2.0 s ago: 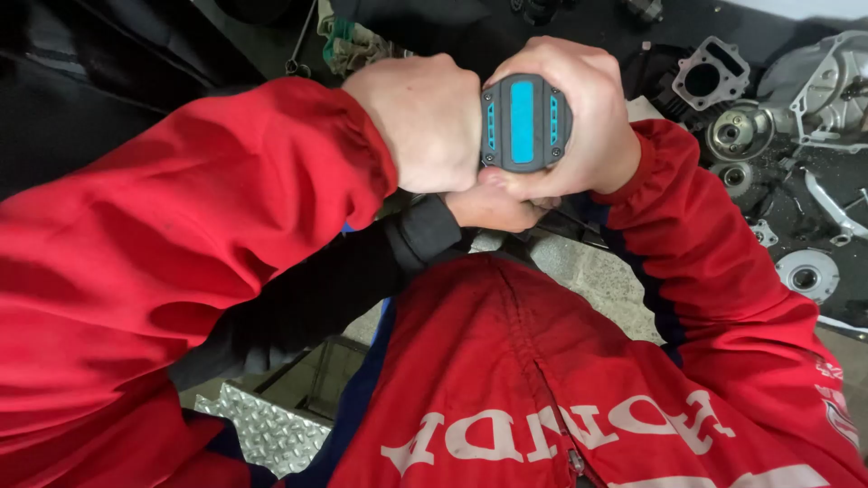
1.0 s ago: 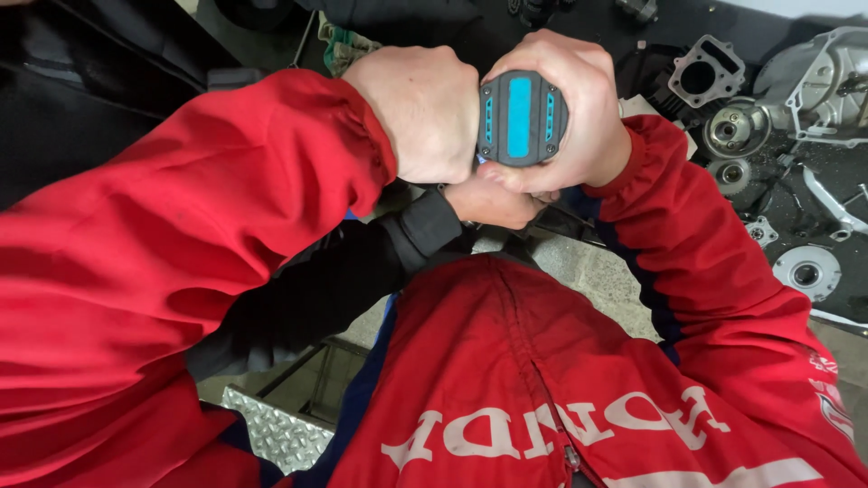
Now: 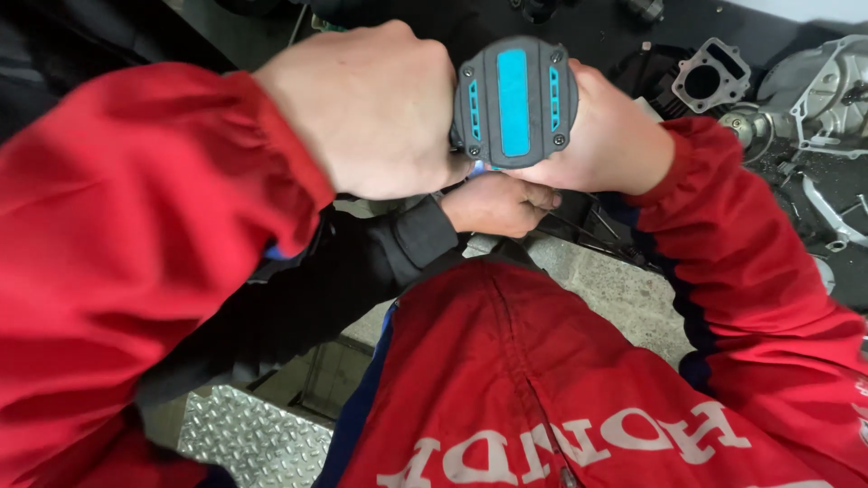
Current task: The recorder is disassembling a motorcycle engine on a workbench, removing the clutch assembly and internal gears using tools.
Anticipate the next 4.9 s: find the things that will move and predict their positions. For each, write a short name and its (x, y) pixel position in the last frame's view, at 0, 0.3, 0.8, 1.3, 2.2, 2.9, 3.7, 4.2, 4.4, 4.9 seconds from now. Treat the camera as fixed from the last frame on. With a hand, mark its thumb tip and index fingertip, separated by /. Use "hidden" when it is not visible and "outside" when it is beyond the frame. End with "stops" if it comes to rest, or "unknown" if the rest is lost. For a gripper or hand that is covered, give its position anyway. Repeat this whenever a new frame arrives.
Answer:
teal cordless impact wrench: (513, 106) (494, 127) (490, 218) (500, 260) (484, 251) (240, 415) (68, 165) (70, 81) (120, 83) (211, 50)
left hand: (541, 215)/(549, 210) (475, 199)/(393, 184) (392, 203)/(365, 183) (378, 233)/(369, 182) (390, 246)/(375, 198) (274, 317)/(244, 270) (253, 150)/(242, 156) (206, 101)/(195, 100) (209, 108)/(204, 117) (237, 106)/(208, 102)
right hand: (495, 167)/(498, 126) (506, 164)/(489, 108) (526, 178)/(475, 120) (541, 170)/(473, 129) (498, 169)/(473, 128) (393, 210)/(300, 261) (662, 213)/(683, 199) (672, 225)/(690, 221) (707, 194)/(732, 188) outside

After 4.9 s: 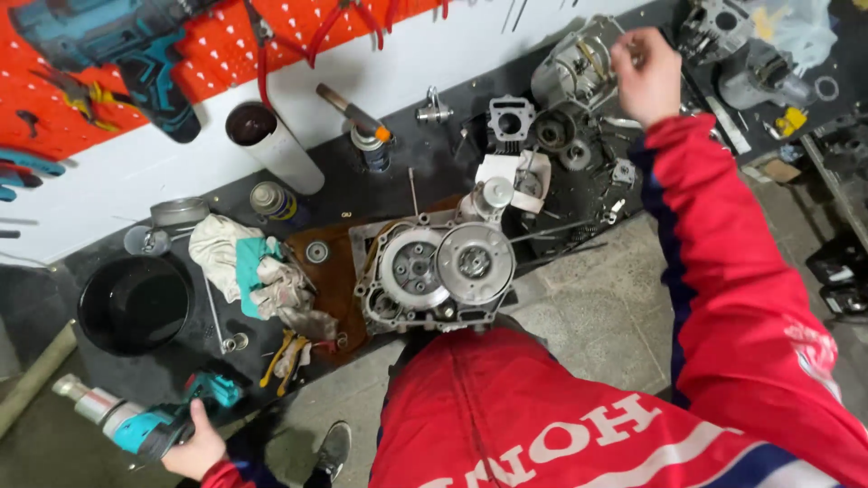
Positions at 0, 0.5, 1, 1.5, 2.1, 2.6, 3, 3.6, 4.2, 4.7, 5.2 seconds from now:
teal cordless impact wrench: (147, 426) (183, 353) stops
blue-handled screwdriver: hidden hidden hidden (480, 361) (412, 318) (419, 299) (410, 310) (411, 299) (414, 306) (416, 315) (419, 315)
round metal clutch drum: (475, 262) (475, 262) (475, 262) (475, 262) (441, 274) stops
left hand: (194, 404)/(167, 417) (259, 428)/(235, 432) (425, 376)/(427, 372) (474, 369)/(468, 342) (405, 345)/(399, 339) (406, 328)/(404, 327) (404, 324)/(399, 322) (396, 323)/(390, 319) (401, 337)/(399, 327) (409, 356)/(409, 327) (415, 354)/(415, 331)

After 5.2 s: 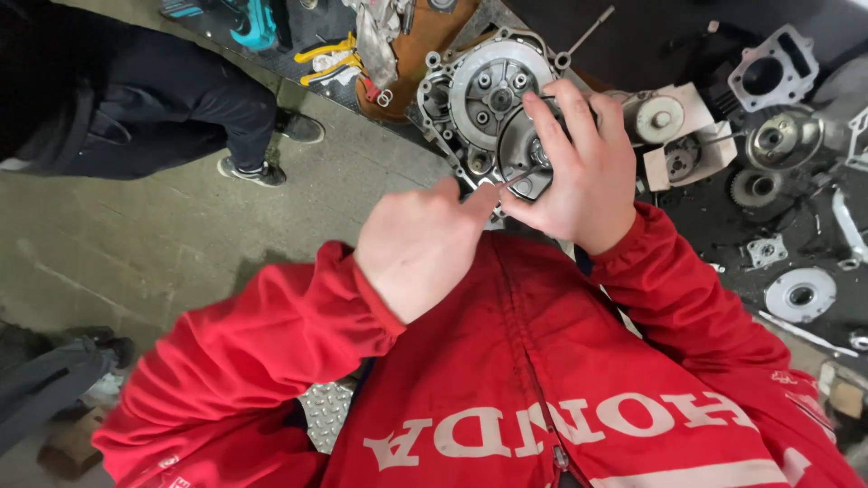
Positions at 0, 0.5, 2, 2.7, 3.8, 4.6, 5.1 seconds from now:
left hand: (464, 221)/(484, 198) (471, 218)/(487, 198) (453, 223)/(482, 188) (465, 222)/(481, 198) (483, 214)/(485, 200) (509, 205)/(506, 165) (506, 188)/(499, 178)
right hand: (505, 186)/(528, 101) (533, 195)/(510, 103) (523, 191)/(519, 90) (525, 193)/(522, 94) (515, 193)/(525, 90) (509, 179)/(523, 88) (507, 182)/(526, 93)

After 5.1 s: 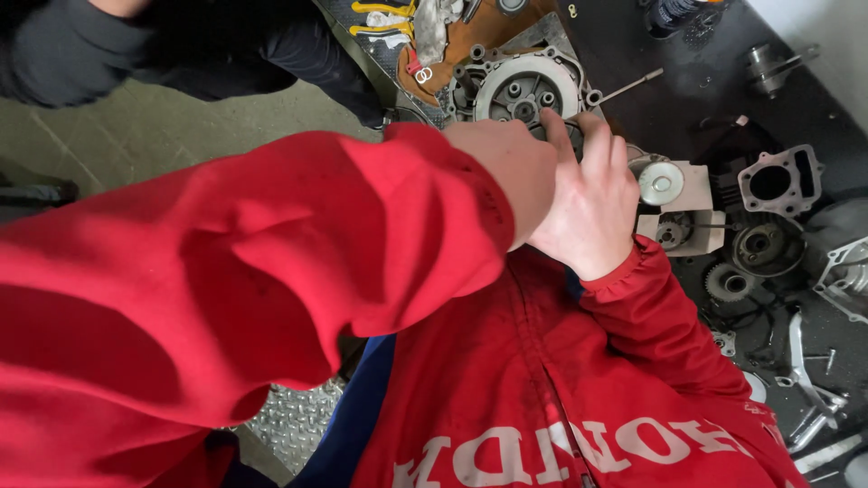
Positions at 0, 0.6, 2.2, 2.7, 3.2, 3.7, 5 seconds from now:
blue-handled screwdriver: hidden (518, 181) (384, 289) (395, 273) (391, 271) (393, 273) (446, 244)
round metal clutch drum: hidden (555, 162) hidden (755, 115) stops
left hand: (502, 194)/(499, 185) (476, 205)/(494, 198) (398, 302)/(394, 269) (394, 285)/(397, 261) (392, 285)/(394, 261) (396, 286)/(398, 262) (453, 256)/(446, 229)
right hand: (504, 193)/(550, 114) (516, 197)/(558, 103) (584, 213)/(620, 170) (478, 268)/(478, 241) (475, 266)/(474, 239) (475, 267)/(477, 242) (578, 273)/(585, 243)

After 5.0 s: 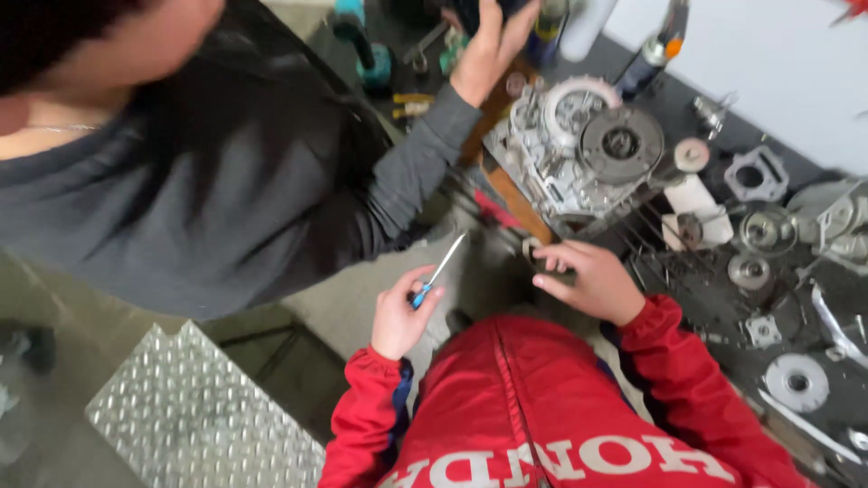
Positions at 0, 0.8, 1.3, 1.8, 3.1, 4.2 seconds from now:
blue-handled screwdriver: (431, 281) (481, 222) (443, 159) (464, 155) (483, 155) (493, 144)
left hand: (439, 290)/(430, 269) (489, 233)/(484, 217) (441, 169)/(441, 161) (463, 163)/(457, 156) (477, 156)/(477, 145) (508, 159)/(509, 149)
right hand: (539, 283)/(537, 258) (591, 258)/(593, 234) unknown

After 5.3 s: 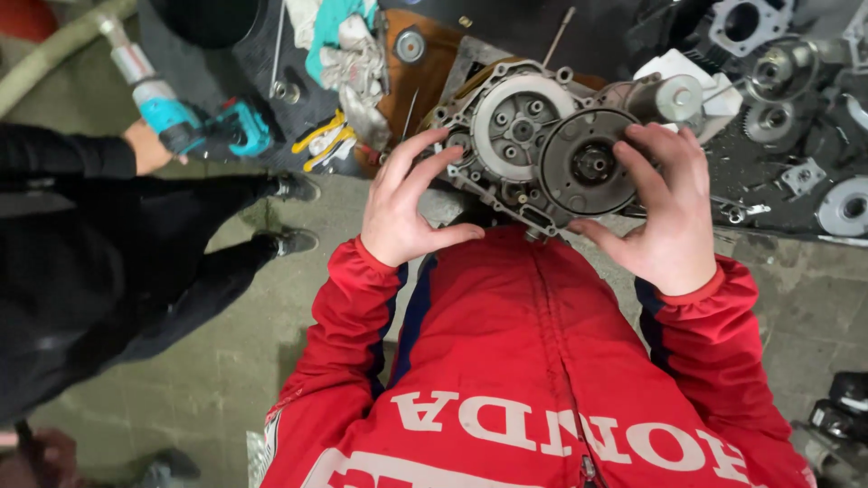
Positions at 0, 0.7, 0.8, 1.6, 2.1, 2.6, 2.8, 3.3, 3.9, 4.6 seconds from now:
round metal clutch drum: (593, 163) (601, 172) (611, 172) (614, 164) (610, 161) (610, 166) (611, 169) (606, 169) (608, 168) (604, 161)
left hand: (479, 231)/(453, 148) (418, 211)/(411, 181) (411, 204)/(406, 175) (419, 199)/(415, 173) (419, 200)/(416, 173) (420, 196)/(415, 167) (421, 197)/(416, 164) (418, 198)/(415, 170) (421, 197)/(418, 170) (390, 199)/(384, 173)
right hand: (578, 229)/(618, 154) (579, 225)/(606, 167) (589, 227)/(619, 170) (594, 223)/(624, 160) (590, 220)/(621, 158) (588, 226)/(618, 164) (590, 225)/(624, 164) (587, 224)/(618, 165) (587, 225)/(622, 164) (584, 218)/(613, 160)

